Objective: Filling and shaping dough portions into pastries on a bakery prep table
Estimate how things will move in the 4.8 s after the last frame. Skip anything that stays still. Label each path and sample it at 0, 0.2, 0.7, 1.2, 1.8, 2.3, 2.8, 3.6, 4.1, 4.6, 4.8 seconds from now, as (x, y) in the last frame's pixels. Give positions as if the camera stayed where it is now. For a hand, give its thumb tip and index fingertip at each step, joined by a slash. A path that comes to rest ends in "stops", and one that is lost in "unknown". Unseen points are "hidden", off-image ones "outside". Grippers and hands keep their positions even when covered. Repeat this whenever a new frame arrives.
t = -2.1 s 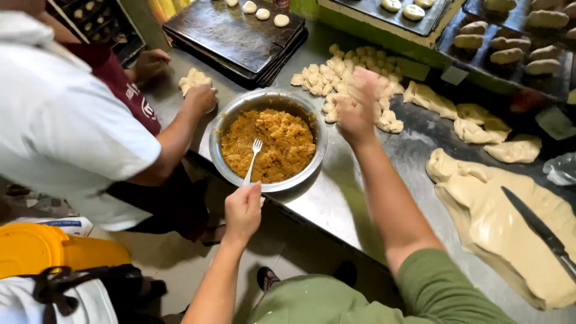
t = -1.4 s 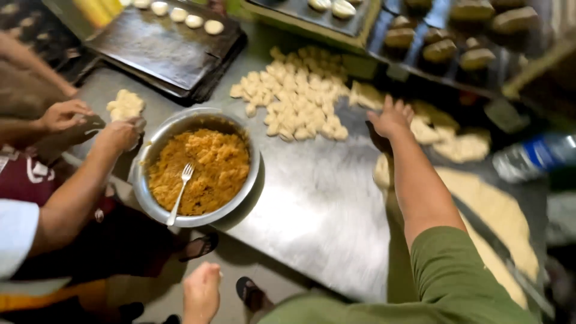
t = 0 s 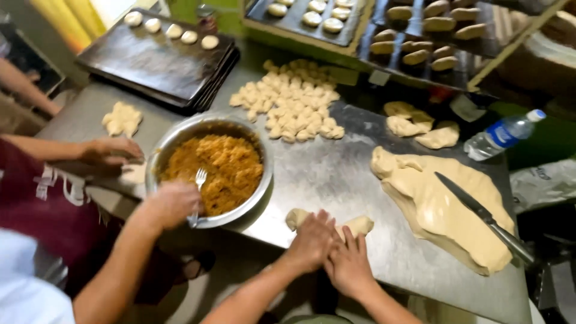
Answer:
long strip of dough: (329, 226) (321, 198) (335, 215) (341, 218) (301, 225) (319, 213) (330, 198) (317, 200) (299, 215) (299, 204) (301, 204)
left hand: (334, 241)/(333, 221) (328, 177)/(318, 159) (301, 231)/(296, 216) (381, 226)/(374, 194) (369, 215)/(366, 206) (332, 184)/(323, 187) (344, 186)/(326, 147) (357, 171)/(326, 164) (340, 200)/(336, 189) (343, 194)/(337, 187) (347, 192)/(338, 184)
right hand: (323, 260)/(326, 245) (328, 193)/(340, 172) (373, 237)/(367, 216) (385, 226)/(376, 206) (373, 216)/(371, 202) (344, 208)/(336, 215) (337, 172)/(328, 171) (378, 131)/(418, 113) (362, 90)/(331, 94) (353, 62)/(335, 52) (356, 51)/(340, 46)

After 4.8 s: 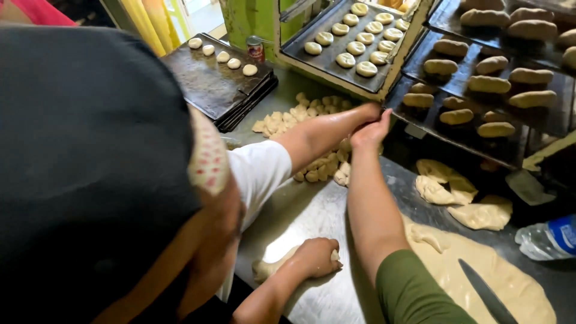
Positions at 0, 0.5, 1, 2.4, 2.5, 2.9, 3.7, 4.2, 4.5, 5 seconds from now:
long strip of dough: (286, 262) (285, 262) (285, 269) outside outside outside (358, 277) (302, 260) (297, 257) (304, 247)
left hand: (339, 266)/(334, 252) (342, 259)/(334, 248) (358, 251)/(338, 254) outside outside outside (366, 270)/(361, 265) (350, 250)/(347, 244) (344, 246)/(338, 252) (322, 263)/(305, 221)
right hand: (390, 109)/(375, 100) (362, 104)/(360, 102) (371, 177)/(371, 169) outside outside outside (360, 279)/(367, 254) (335, 237)/(347, 248) (338, 235)/(349, 251) (328, 219)/(329, 203)

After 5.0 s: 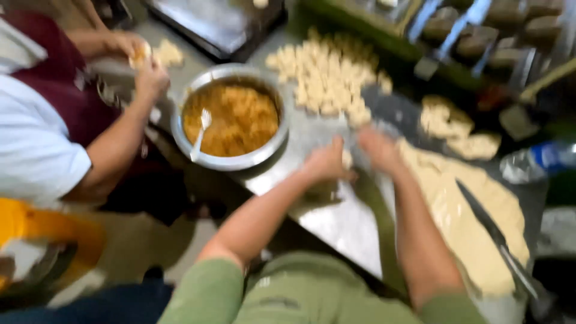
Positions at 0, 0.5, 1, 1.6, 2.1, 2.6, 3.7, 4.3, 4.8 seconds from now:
long strip of dough: (340, 165) (317, 178) (309, 176) (328, 186) (318, 177) (328, 169) (316, 157) (309, 150) (320, 162)
left hand: (359, 175)/(339, 144) (365, 179)/(362, 177) (335, 153)/(311, 150) (346, 175)/(344, 173) (336, 161)/(325, 155) (338, 170)/(333, 163) (329, 169)/(326, 161) (318, 149)/(303, 151) (323, 173)/(331, 148)
right hand: (361, 142)/(361, 129) (368, 162)/(366, 158) (338, 154)/(341, 156) (341, 163)/(341, 155) (329, 185)/(330, 183) (342, 159)/(338, 150) (332, 149)/(332, 145) (325, 167)/(330, 176) (326, 157)/(324, 153)

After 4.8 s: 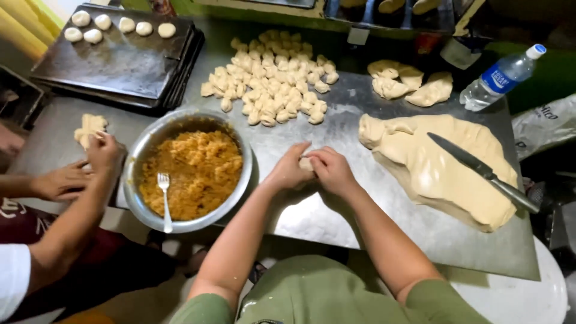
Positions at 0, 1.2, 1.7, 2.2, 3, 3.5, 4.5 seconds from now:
long strip of dough: (306, 166) (324, 169) (314, 162) (308, 163) (311, 163) (320, 177) (318, 163)
left hand: (314, 174)/(311, 146) (329, 179)/(323, 168) (320, 162)/(305, 167) (322, 149)/(309, 144) (332, 166)/(300, 153) (320, 173)/(314, 173) (323, 161)/(318, 162)
right hand: (311, 158)/(307, 155) (341, 166)/(329, 160) (346, 233)/(353, 218) (310, 163)/(307, 154) (347, 116)/(351, 97) (328, 152)/(321, 158) (325, 142)/(324, 146)

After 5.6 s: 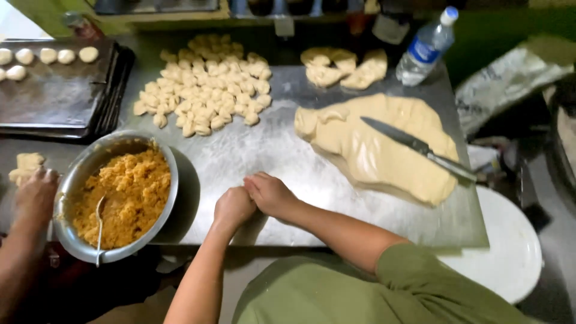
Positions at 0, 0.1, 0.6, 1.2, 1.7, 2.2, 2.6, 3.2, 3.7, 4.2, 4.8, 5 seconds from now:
long strip of dough: (247, 198) (242, 203) (226, 192) (229, 217) (229, 214) (228, 223) (258, 228) (264, 225) (270, 223) (274, 221) (218, 285) (227, 289)
folded lump of dough: (323, 76) (323, 76) (323, 76) (324, 73) (303, 77) (250, 218) (244, 289) (298, 202) (293, 222) (297, 217) (273, 187) (282, 213)
left hand: (257, 199)/(248, 199) (251, 195)/(247, 202) (227, 190)/(224, 193) (231, 204)/(224, 211) (231, 203)/(224, 211) (234, 210)/(228, 206) (254, 191)/(267, 183) (272, 197)/(284, 213) (282, 211)/(278, 208) (288, 212)/(278, 195) (226, 268)/(230, 265) (238, 274)/(237, 285)
right hand: (244, 184)/(242, 185) (238, 189)/(243, 194) (202, 274)/(207, 265) (287, 89)/(294, 83) (313, 76)/(317, 79) (261, 230)/(258, 221) (234, 288)/(227, 278) (321, 192)/(319, 178) (310, 212)/(304, 201) (313, 221)/(286, 204) (235, 178)/(255, 148) (247, 238)/(255, 204)

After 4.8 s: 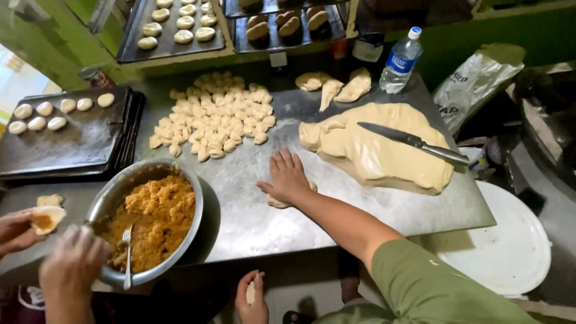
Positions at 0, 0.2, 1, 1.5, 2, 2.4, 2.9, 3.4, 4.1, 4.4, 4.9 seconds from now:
long strip of dough: (251, 293) (260, 296) (306, 200) (300, 228) (265, 255) (259, 219) hidden hidden hidden hidden hidden
folded lump of dough: (290, 194) (301, 217) (302, 200) (306, 206) (303, 204) (250, 217) (264, 215) (272, 212) (244, 218) (252, 207) (257, 193)
left hand: (257, 274)/(260, 272) (269, 280)/(269, 291) (311, 188)/(297, 173) (304, 213)/(297, 202) (273, 238)/(265, 241) (272, 216)/(244, 186) (287, 203)/(283, 200) (262, 197)/(265, 204) (253, 202)/(250, 200) (254, 198)/(254, 204) (264, 194)/(238, 175)
right hand: (258, 186)/(271, 158) (276, 240)/(278, 208) (298, 196)/(286, 182) (322, 215)/(310, 197) (278, 218)/(281, 213) (265, 205)/(256, 203) (277, 197)/(272, 189) (265, 205)/(278, 206) (242, 192)/(236, 189) (240, 200)/(256, 205) (254, 182)/(257, 185)

